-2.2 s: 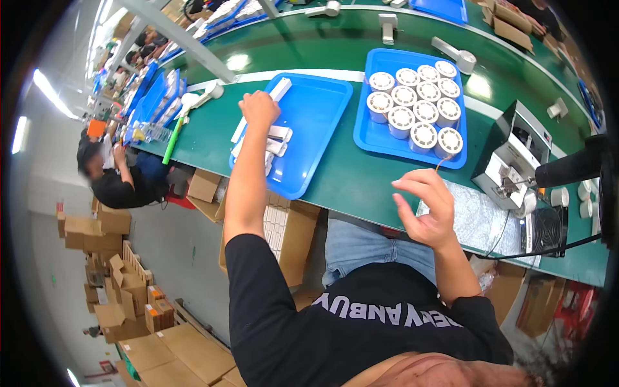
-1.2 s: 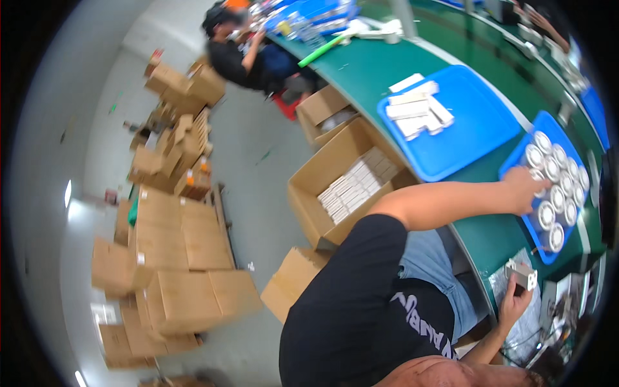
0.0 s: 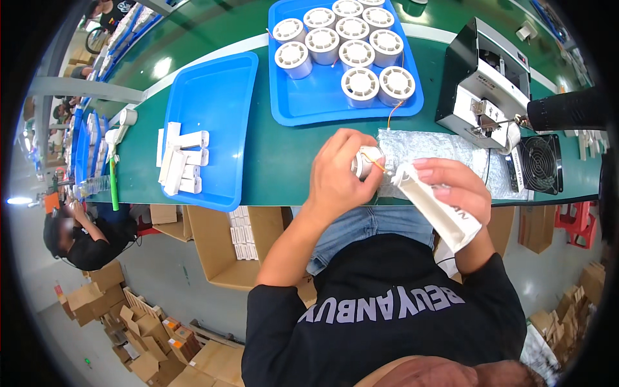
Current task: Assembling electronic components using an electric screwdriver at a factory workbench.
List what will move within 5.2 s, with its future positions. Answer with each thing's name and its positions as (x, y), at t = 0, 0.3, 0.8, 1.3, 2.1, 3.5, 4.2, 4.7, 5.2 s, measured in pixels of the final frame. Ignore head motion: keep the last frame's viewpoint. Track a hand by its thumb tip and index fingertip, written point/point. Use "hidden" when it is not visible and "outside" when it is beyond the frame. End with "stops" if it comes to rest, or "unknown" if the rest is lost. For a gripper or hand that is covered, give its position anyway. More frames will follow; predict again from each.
white plastic fan handle: (437, 206) (431, 203) (432, 170) (430, 175) (405, 171) (431, 173) (442, 172) (438, 171) (419, 162)
white cylindrical fan head: (366, 163) (368, 163) (394, 172) (398, 176) (393, 167) (405, 177) stops
black electric screwdriver: (571, 109) (571, 109) (571, 109) (571, 109) (571, 109) (550, 93) (538, 142) (547, 157) (578, 207)
left hand: (379, 159)/(374, 145) (381, 163)/(375, 149) (410, 180)/(412, 149) (414, 185)/(413, 153) (411, 179)/(407, 152) (396, 157)/(398, 158) (398, 154)/(398, 157) (393, 152)/(395, 155) (389, 152)/(396, 153)
right hand: (423, 209)/(437, 186) (412, 209)/(429, 185) (421, 181)/(429, 137) (430, 185)/(419, 138) (416, 181)/(412, 158) unknown

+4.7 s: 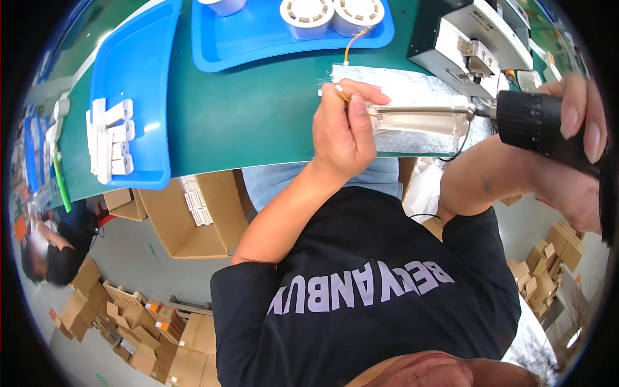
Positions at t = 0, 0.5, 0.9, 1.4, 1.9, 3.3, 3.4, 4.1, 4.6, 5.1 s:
white plastic fan handle: (419, 122) (394, 110) (398, 105) (409, 112) (407, 114) (406, 116) (396, 108) (423, 119) stops
white cylindrical fan head: (372, 124) (397, 141) (414, 137) (417, 123) (412, 114) (403, 132) (406, 130) (398, 134) (391, 125) (385, 121)
black electric screwdriver: (556, 131) (570, 181) (550, 49) (586, 141) (570, 72) (581, 189) (595, 177) (574, 160) (564, 141) (560, 165)
left hand: (360, 96)/(362, 100) (354, 97)/(364, 98) (349, 94)/(357, 99) (355, 97)/(362, 102) (349, 97)/(358, 100) (361, 97)/(371, 99) (353, 97)/(363, 98) (369, 103)/(373, 105) stops

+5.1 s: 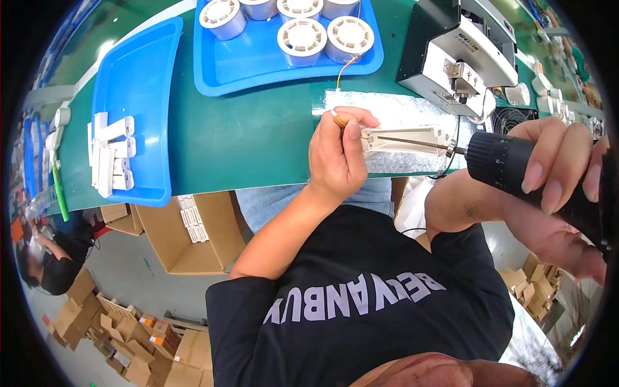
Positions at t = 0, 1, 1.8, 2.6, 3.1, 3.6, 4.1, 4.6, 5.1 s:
white plastic fan handle: (406, 141) outside outside hidden hidden hidden hidden hidden hidden
white plastic fan handle: (90, 143) (90, 143) (76, 126) (389, 144) (432, 159) (423, 178) (418, 143) (404, 138) (405, 132)
white cylindrical fan head: (302, 41) (302, 41) (302, 41) (275, 39) (313, 117) (319, 118) (344, 140) (349, 138) (350, 136)
black electric screwdriver: (542, 172) (569, 100) stops
left hand: (356, 120)/(360, 125) outside (78, 131)/(79, 138) (307, 59)/(272, 12) (326, 145)/(288, 75) (331, 144)/(298, 78) (350, 167)/(348, 109) (364, 160)/(358, 118) (365, 158)/(358, 116)

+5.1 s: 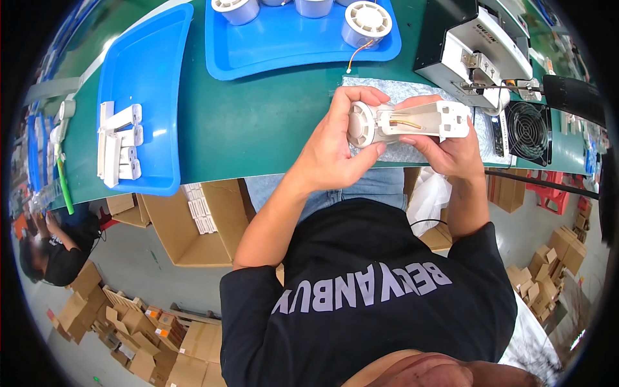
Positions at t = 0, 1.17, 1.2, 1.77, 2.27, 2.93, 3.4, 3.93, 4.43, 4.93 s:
white plastic fan handle: (423, 120) (416, 132) (418, 134) (331, 134) (350, 104) (403, 119) (406, 121) (418, 123) (427, 129) (415, 116)
white cylindrical fan head: (367, 124) (372, 120) (382, 118) (361, 129) (378, 124) (390, 131) (393, 137) (390, 134) stops
black electric screwdriver: (578, 98) (578, 98) (578, 98) (578, 98) (578, 98) hidden (562, 67) (569, 114) (553, 141) (569, 165)
left hand: (381, 147)/(375, 104) (375, 145)/(389, 121) (375, 147)/(391, 126) (333, 134)/(341, 127) (329, 97)/(332, 98) (367, 100)/(366, 100) (363, 104)/(362, 104) (371, 102)/(371, 106) (376, 104)/(377, 104) (376, 100)/(380, 103)
right hand: (403, 138)/(401, 116) (394, 141)/(391, 116) (393, 141)/(390, 115) (358, 147)/(348, 117) (498, 106)/(556, 119) unknown

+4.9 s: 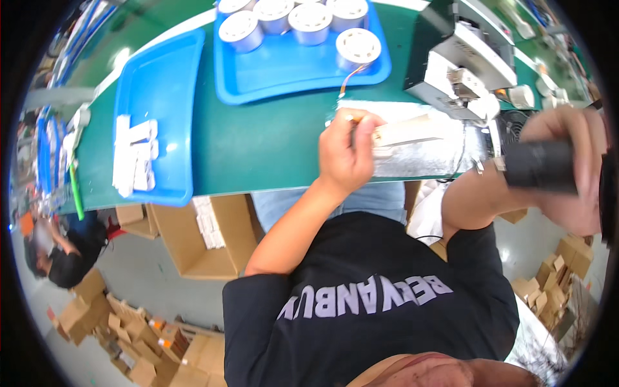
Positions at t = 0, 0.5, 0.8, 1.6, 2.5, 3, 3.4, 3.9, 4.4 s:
white plastic fan handle: (408, 132) (418, 126) (420, 128) (417, 139) (417, 143) (413, 130) (418, 123) (421, 144) (426, 144)
black electric screwdriver: (556, 166) (566, 74) (564, 70) (549, 127) (553, 161) (595, 135) (563, 72) (549, 128) (546, 142)
left hand: (371, 118)/(376, 121) (366, 116)/(370, 119) (369, 119)/(371, 122) (375, 123)/(376, 125) (376, 123)/(379, 124) (368, 121)/(372, 122) (366, 122)/(366, 123) (377, 130)/(377, 132) (382, 130)/(381, 132)

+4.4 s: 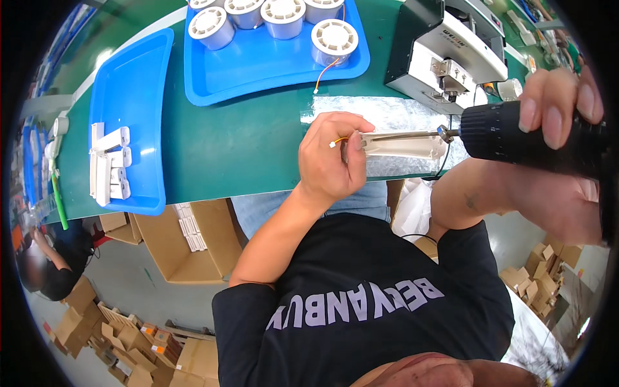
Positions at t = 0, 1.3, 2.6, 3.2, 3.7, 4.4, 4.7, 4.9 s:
white plastic fan handle: (403, 145) (372, 137) hidden hidden hidden hidden hidden hidden
white cylindrical fan head: (366, 149) (343, 157) hidden hidden hidden hidden hidden hidden
white plastic fan handle: (113, 139) (113, 139) (121, 137) (134, 25) hidden hidden hidden hidden
white cylindrical fan head: (211, 28) (211, 28) (211, 28) (212, 29) (213, 30) (120, 39) (148, 28) (170, 28)
black electric screwdriver: (537, 137) (587, 151) hidden hidden hidden hidden hidden hidden
left hand: (357, 130)/(355, 133) (336, 115)/(338, 113) (132, 144)/(120, 138) (114, 125)/(64, 166) (231, 37)/(200, 18) unknown

